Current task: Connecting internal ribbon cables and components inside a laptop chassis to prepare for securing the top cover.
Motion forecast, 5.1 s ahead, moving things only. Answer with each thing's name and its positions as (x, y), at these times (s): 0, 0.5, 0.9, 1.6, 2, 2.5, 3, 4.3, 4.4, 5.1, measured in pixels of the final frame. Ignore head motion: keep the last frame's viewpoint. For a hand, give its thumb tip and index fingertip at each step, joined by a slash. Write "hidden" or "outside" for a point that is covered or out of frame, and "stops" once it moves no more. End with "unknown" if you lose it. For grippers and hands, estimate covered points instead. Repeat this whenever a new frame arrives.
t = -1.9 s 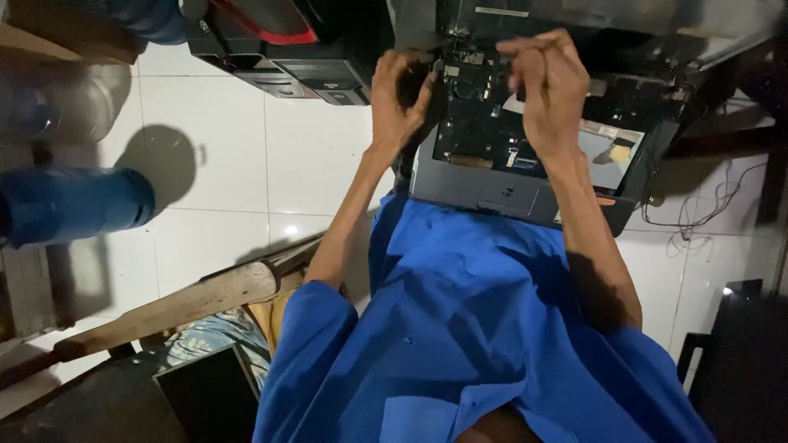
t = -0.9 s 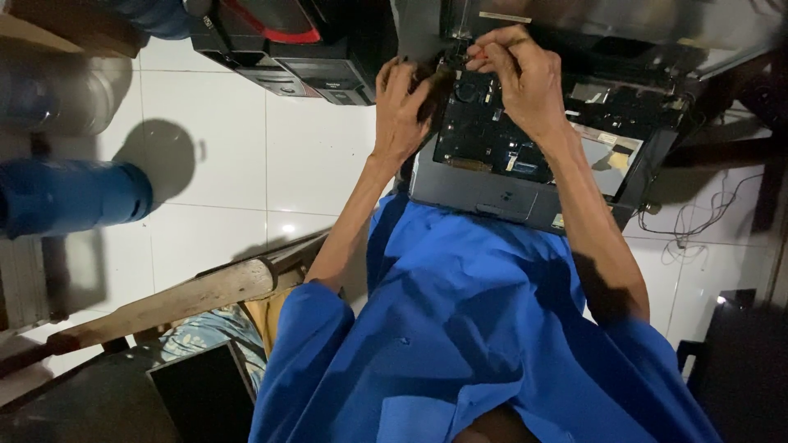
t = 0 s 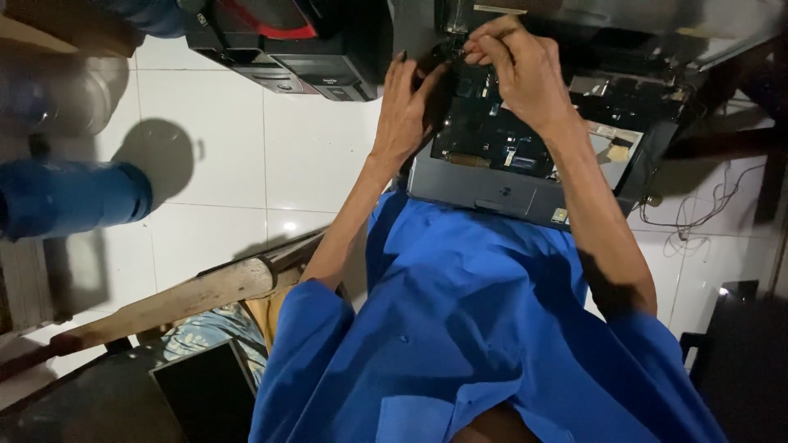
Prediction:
small orange-handled screwdriver: (473, 48) (487, 48) (501, 56) (506, 58) (504, 58) hidden hidden hidden hidden hidden
left hand: (436, 99)/(442, 62) (441, 93)/(441, 62) (454, 90)/(451, 63) (494, 98)/(464, 91) (476, 95)/(467, 94) (483, 95)/(472, 92) (472, 91)/(468, 91) (473, 93)/(474, 95) (472, 97)/(476, 98) (469, 94)/(477, 92)
right hand: (485, 40)/(473, 35) (499, 43)/(486, 38) (514, 51)/(503, 44) (513, 50)/(505, 42) (515, 49)/(505, 44) (524, 37)/(511, 34) (502, 93)/(500, 96) (491, 84)/(491, 76) (493, 84)/(490, 76) (495, 90)/(489, 75)

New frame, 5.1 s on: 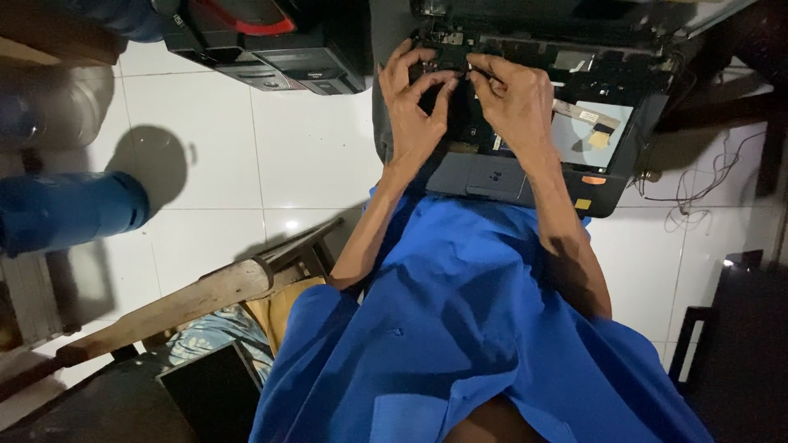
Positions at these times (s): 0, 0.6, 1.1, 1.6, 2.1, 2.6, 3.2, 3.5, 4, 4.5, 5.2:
small orange-handled screwdriver: hidden hidden hidden (506, 73) hidden hidden (472, 115) hidden hidden hidden hidden
left hand: (450, 79)/(457, 77) (448, 82)/(464, 76) (451, 78)/(467, 68) (464, 62)/(473, 58) (469, 63)/(470, 60) (461, 66)/(469, 58) (456, 75)/(456, 75) (463, 79)/(459, 79) (452, 48)/(452, 41) (439, 48)/(460, 45) (452, 52)/(456, 45)
right hand: (476, 73)/(470, 58) (470, 81)/(471, 67) (477, 82)/(480, 75) (482, 75)/(479, 77) (480, 75)/(481, 68) (472, 77)/(471, 74) (479, 88)/(469, 87) (478, 87)/(468, 87) (480, 85)/(478, 81) (474, 82)/(471, 77) (454, 73)/(466, 57)

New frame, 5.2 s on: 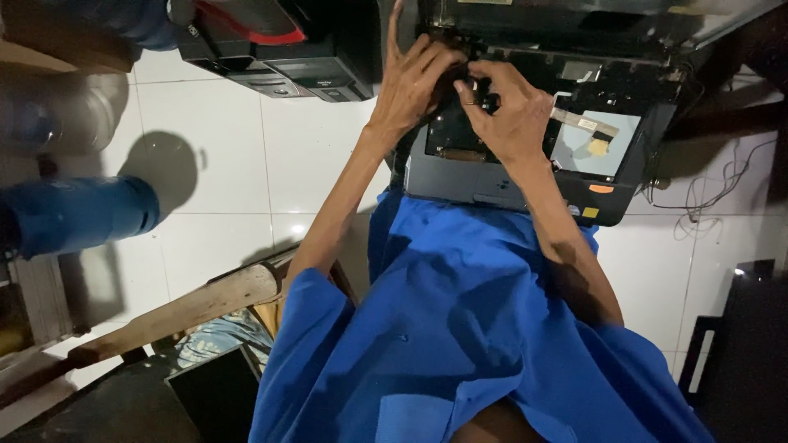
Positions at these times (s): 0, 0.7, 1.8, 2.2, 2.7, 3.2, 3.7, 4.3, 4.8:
silver ribbon cable with label: (564, 116) (567, 117) (575, 122) (572, 120) (571, 118) (578, 110) (589, 112) (574, 113) (567, 112)
left hand: (459, 62)/(463, 55) (466, 73)/(460, 68) (448, 81)/(454, 85) (461, 78)/(457, 83) (456, 83)/(459, 79) (456, 79)/(462, 75) (463, 81)/(464, 78) (451, 76)/(456, 83) (458, 81)/(455, 78)
right hand: (460, 83)/(472, 67) (474, 79)/(471, 72) (479, 89)/(477, 80) (467, 87)/(476, 83) (468, 91)/(474, 81) (479, 87)/(481, 80) (491, 84)/(495, 79) (471, 88)/(477, 79) (467, 88)/(472, 81)

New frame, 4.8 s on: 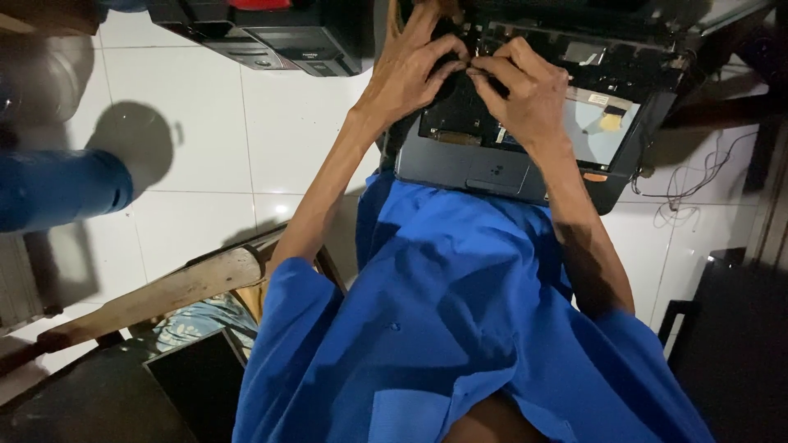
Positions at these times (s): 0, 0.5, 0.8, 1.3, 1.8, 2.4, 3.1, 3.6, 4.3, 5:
small orange-handled screwdriver: hidden hidden (568, 80) (583, 79) (564, 90) (534, 75) stops
silver ribbon cable with label: (579, 95) (586, 99) (541, 86) stops
right hand: (471, 65)/(478, 58) (478, 66)/(481, 54) (543, 58)/(545, 51) (606, 66)/(562, 63) (587, 74)/(530, 79) (543, 70)/(525, 62) (510, 80)/(511, 70) stops

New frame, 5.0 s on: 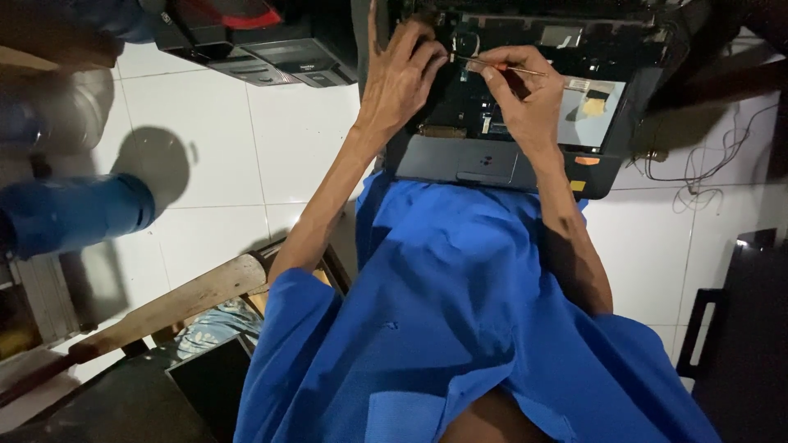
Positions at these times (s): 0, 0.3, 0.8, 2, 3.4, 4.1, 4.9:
left hand: (442, 49)/(439, 46) (441, 48)/(442, 48) (440, 48)/(440, 48) (431, 76)/(426, 58) (445, 96)/(437, 69) stops
right hand: (487, 69)/(485, 57) (486, 68)/(487, 56) (490, 66)/(486, 58) (444, 50)/(440, 36) (454, 41)/(436, 38) (451, 43)/(446, 42) (448, 44)/(432, 40)

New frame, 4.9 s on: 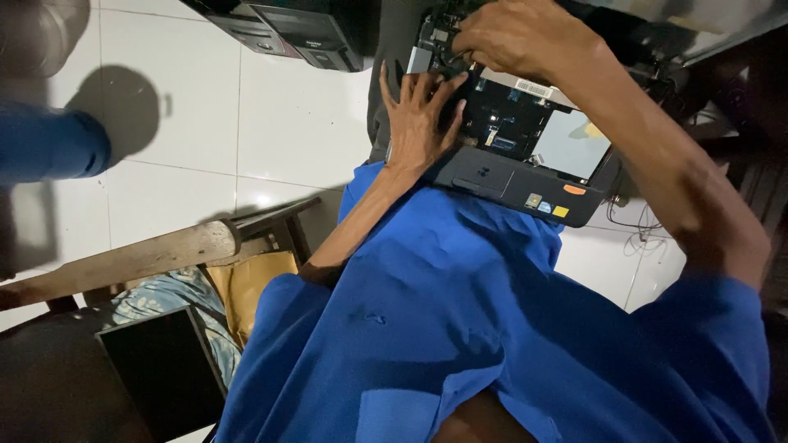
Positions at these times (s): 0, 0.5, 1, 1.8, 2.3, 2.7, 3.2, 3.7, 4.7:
right hand: (476, 53)/(461, 47) (474, 52)/(468, 48) (479, 47)/(487, 56) (477, 48)/(470, 47) (476, 46)/(469, 46) (475, 51)/(468, 45) (473, 57)/(468, 48) (474, 53)/(470, 50) (490, 58)/(476, 56)

